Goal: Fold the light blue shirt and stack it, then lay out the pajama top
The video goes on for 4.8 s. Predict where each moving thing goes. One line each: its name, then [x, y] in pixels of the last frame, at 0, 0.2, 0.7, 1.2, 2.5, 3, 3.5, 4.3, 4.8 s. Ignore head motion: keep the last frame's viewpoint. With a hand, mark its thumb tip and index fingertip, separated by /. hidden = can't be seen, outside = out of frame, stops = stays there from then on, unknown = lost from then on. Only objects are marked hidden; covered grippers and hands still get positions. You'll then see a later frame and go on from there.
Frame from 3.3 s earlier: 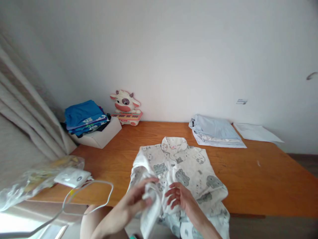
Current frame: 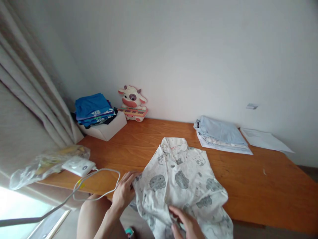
white patterned pajama top: [181, 189] [181, 192] [178, 187] [172, 187] [174, 195] [174, 196] [172, 195] stops
left hand: [133, 184]/[142, 174] [134, 182]/[138, 177] [126, 184]/[129, 183] [120, 186]/[129, 178] [163, 175]/[154, 178] [140, 163]/[142, 164] [141, 166]/[142, 167] [151, 153]/[150, 155] [146, 148]/[145, 152]

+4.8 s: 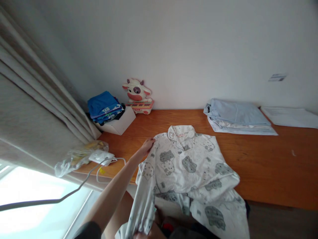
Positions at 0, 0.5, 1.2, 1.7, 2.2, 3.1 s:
white patterned pajama top: [185, 178] [185, 178] [184, 165] [179, 162] [182, 159] [178, 158]
left hand: [156, 138]/[156, 142] [155, 152]/[151, 150] [152, 171]/[154, 158] [156, 142]/[156, 135] [152, 156]/[151, 146] [194, 161]/[191, 153]

